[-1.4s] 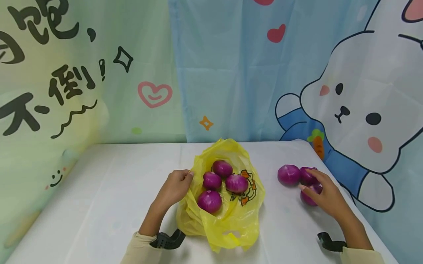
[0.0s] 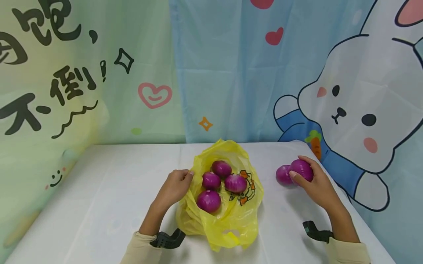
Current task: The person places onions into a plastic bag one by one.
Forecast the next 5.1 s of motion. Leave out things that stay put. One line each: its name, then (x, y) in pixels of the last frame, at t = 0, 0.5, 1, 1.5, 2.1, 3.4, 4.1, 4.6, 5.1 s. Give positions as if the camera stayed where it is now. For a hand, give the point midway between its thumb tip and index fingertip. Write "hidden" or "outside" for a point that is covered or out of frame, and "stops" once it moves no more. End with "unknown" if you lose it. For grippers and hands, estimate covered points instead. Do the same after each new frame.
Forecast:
large purple onion: (301, 171) (267, 165) (245, 164) (236, 171) (225, 173) stops
round purple onion: (285, 175) (285, 175) (285, 175) (285, 175) (285, 175) (285, 175) (286, 174) (284, 173) (277, 165)
right hand: (298, 164) (265, 159) (242, 159) (234, 166) (229, 169) (280, 156) (282, 169) (280, 172) (274, 163)

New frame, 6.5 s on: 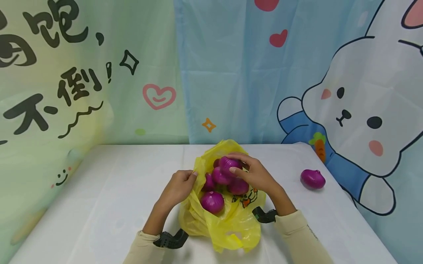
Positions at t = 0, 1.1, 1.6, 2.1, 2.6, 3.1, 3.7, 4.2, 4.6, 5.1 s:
flattish purple onion: (313, 179) (313, 179) (313, 179) (313, 179) (312, 178) (311, 178) (299, 168) (275, 157) (249, 162) (237, 164)
right hand: (233, 163) (255, 155) (292, 156) (309, 165) (311, 175) (310, 174) (300, 165) (278, 155) (254, 160) (242, 163)

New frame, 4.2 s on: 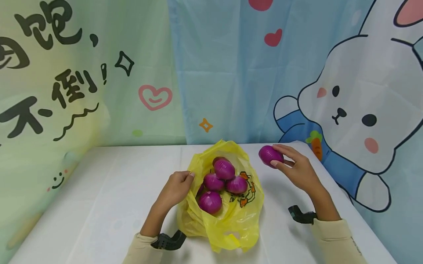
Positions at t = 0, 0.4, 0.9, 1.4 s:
flattish purple onion: (271, 156) (245, 162) (233, 164) hidden
right hand: (275, 154) (250, 160) (239, 162) unknown

